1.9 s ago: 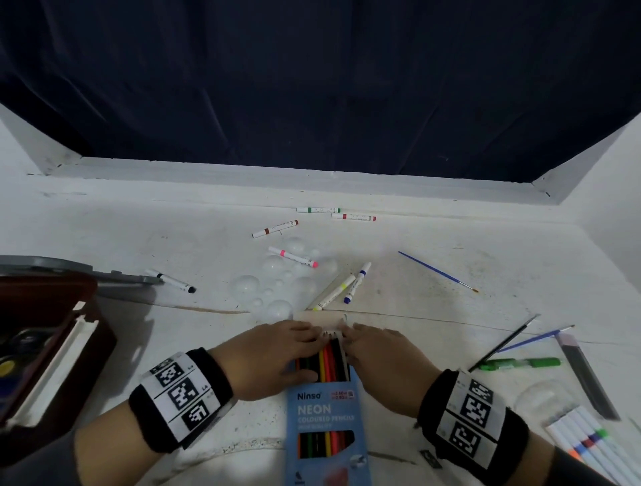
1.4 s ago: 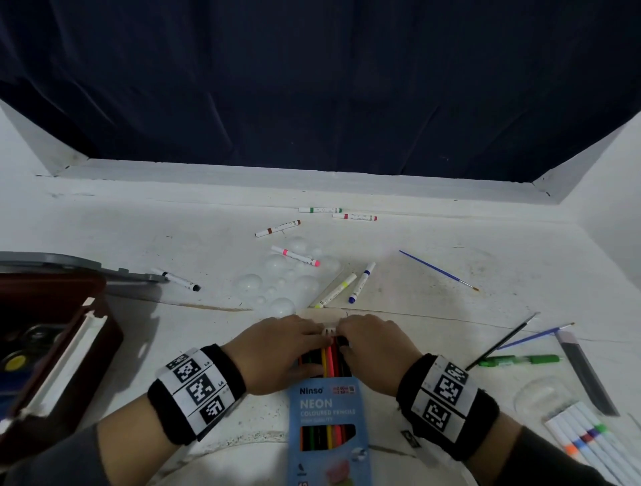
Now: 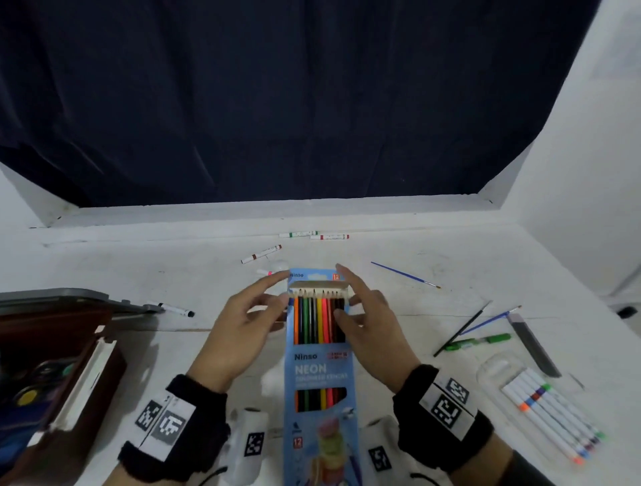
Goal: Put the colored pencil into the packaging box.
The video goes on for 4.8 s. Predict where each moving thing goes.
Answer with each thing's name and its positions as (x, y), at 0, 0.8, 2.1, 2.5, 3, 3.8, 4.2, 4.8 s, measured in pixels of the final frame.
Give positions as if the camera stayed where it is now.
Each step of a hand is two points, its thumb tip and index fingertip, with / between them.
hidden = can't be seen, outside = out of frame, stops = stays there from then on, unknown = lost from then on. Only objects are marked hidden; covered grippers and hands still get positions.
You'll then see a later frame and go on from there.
blue colored pencil box: (319, 386) (307, 360) (281, 381) (233, 377) (24, 370) outside (11, 418) outside
left hand: (285, 293)/(292, 271) (281, 302)/(283, 284) (217, 407)/(225, 366) (98, 422)/(122, 385) outside outside outside outside
right hand: (339, 307)/(339, 265) (335, 295)/(325, 277) (314, 378)/(306, 346) (247, 396)/(233, 391) outside outside outside outside

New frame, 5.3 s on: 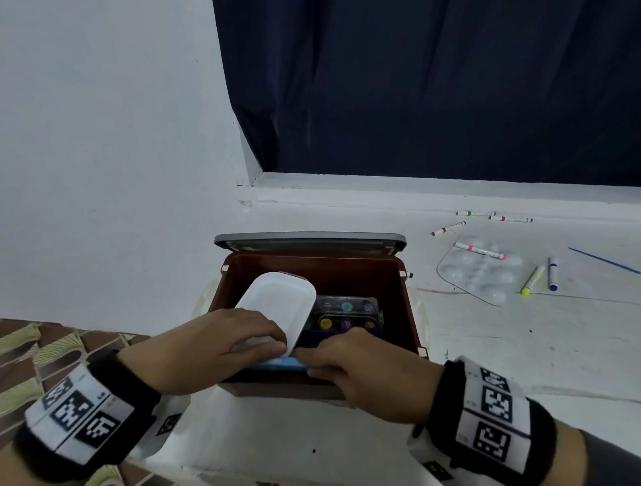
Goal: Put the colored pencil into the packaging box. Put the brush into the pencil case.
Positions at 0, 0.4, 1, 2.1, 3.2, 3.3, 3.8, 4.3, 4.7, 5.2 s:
blue colored pencil box: (285, 364) (327, 369) stops
white-lidded plastic tub: (274, 309) (276, 310) (277, 302) (252, 300) stops
blue mesh pencil case: (335, 341) (335, 341) (333, 345) (419, 292) outside outside outside outside outside outside
left hand: (285, 344)/(288, 352) (275, 356)/(282, 352) (301, 341)/(315, 334) (367, 302)/(363, 259) outside outside outside (610, 320)/(611, 321) (611, 327)/(612, 329) outside
right hand: (307, 366)/(291, 362) (334, 341)/(338, 352) (347, 347)/(345, 329) (492, 270)/(481, 278) outside outside outside outside outside outside

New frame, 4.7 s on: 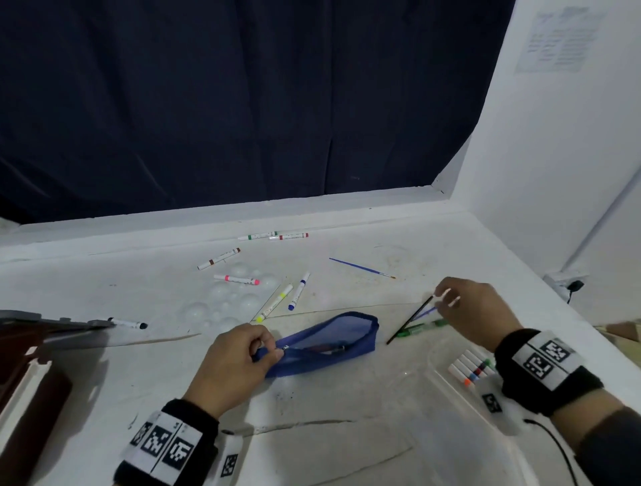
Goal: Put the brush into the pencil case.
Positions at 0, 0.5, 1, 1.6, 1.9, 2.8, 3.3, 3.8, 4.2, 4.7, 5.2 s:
blue mesh pencil case: (320, 344) (344, 338) (345, 336) (336, 331) (340, 332) (314, 346) (273, 377) (273, 388) (261, 395) (243, 405) (141, 407)
flat pink pencil lead case: (469, 317) (464, 307) (404, 282) hidden hidden hidden hidden hidden hidden hidden hidden
left hand: (279, 352)/(269, 357) (307, 342)/(298, 347) (306, 335)/(300, 341) (297, 323)/(296, 328) (296, 324)/(296, 329) (285, 331)/(282, 340) (229, 361)/(235, 383) (239, 410)/(245, 398) (199, 414)/(205, 405) (173, 429)/(182, 421) (30, 427)/(60, 401)
right hand: (439, 303)/(437, 299) (472, 316)/(470, 310) (424, 289)/(406, 282) (384, 292)/(371, 293) (434, 321)/(420, 320) (367, 350)/(341, 344) (248, 383)/(251, 369) (271, 369)/(280, 371) (318, 339)/(324, 347) (295, 380)/(281, 347) (217, 365)/(204, 368)

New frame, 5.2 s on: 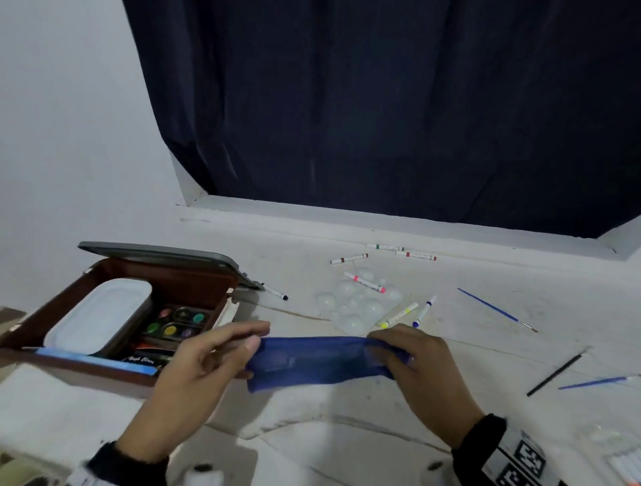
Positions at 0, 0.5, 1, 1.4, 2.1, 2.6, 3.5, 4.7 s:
white-lidded plastic tub: (98, 317) (98, 317) (113, 310) (118, 313) (110, 312) (86, 303) (87, 305) hidden
blue mesh pencil case: (320, 362) (181, 305) (167, 317) (162, 315) (154, 330) (128, 351) (136, 348) (184, 338)
left hand: (253, 345)/(271, 333) (75, 309)/(97, 296) (66, 346)/(123, 308) (66, 350)/(112, 316) (38, 333)/(81, 319) (17, 298)/(70, 287) (53, 327)/(84, 339) (468, 415)/(469, 421)
right hand: (381, 351)/(366, 349) (216, 287)/(203, 284) (200, 304)/(181, 295) (157, 296)/(160, 301) (170, 311)/(161, 309) (156, 352)/(138, 353) (126, 353)/(139, 366) (516, 393)/(504, 383)

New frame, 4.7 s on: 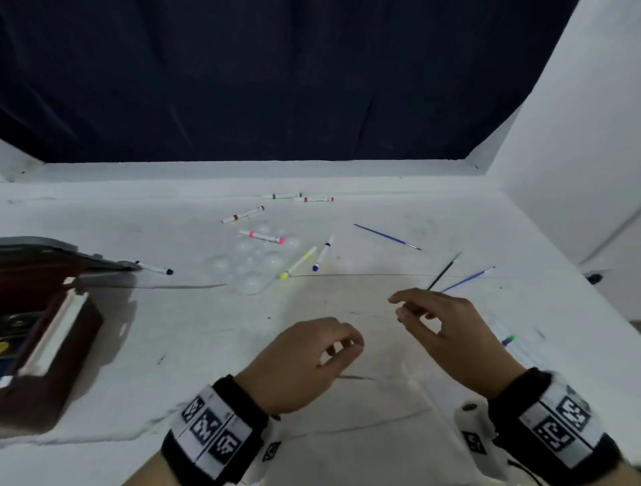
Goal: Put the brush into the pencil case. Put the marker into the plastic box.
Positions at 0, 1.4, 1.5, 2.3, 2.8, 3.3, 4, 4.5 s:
yellow marker: (298, 263) (298, 263) (298, 263) (307, 257) (284, 288) (295, 352) stops
dark blue marker: (322, 253) (322, 253) (322, 253) (333, 262) (328, 284) (318, 346) (319, 353) (319, 354)
left hand: (361, 346)/(364, 350) (275, 290)/(277, 283) (284, 272)/(284, 267) (308, 265)/(307, 248) (288, 286)/(289, 249) (301, 348)/(301, 313) (304, 356)/(299, 308) (307, 372)/(302, 314)
right hand: (400, 313)/(389, 307) (330, 270)/(327, 268) (330, 257)/(329, 255) (325, 260)/(328, 256) (327, 286)/(317, 245) (312, 337)/(304, 298) (311, 359)/(312, 316) (313, 367)/(316, 323)

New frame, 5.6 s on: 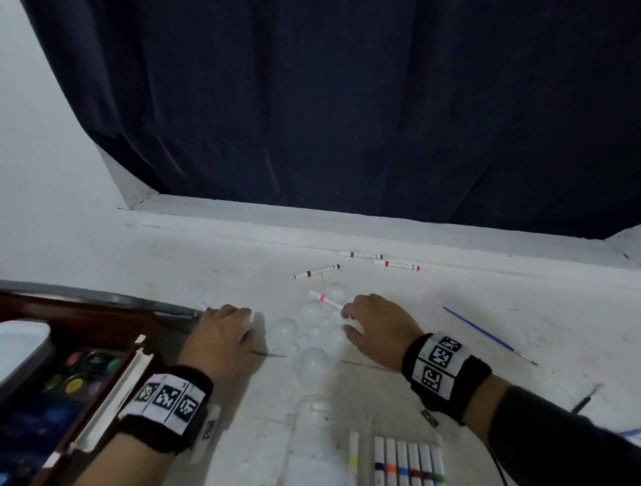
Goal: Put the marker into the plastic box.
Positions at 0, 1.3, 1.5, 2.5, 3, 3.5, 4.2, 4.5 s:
pink marker: (333, 304) (371, 384) (373, 432) outside outside outside (339, 481) hidden
black marker: (204, 309) (253, 356) (283, 383) outside outside (327, 485) (327, 479) hidden
left hand: (249, 329)/(248, 320) (247, 375)/(255, 339) (277, 420)/(286, 368) outside/(344, 425) outside/(340, 446) outside/(332, 440) (330, 353)/(319, 337) (314, 287)/(315, 269)
right hand: (344, 323)/(342, 316) (362, 397)/(362, 321) (361, 439)/(360, 372) outside/(338, 454) outside/(333, 454) outside/(337, 440) (390, 352)/(388, 341) (412, 287)/(415, 272)

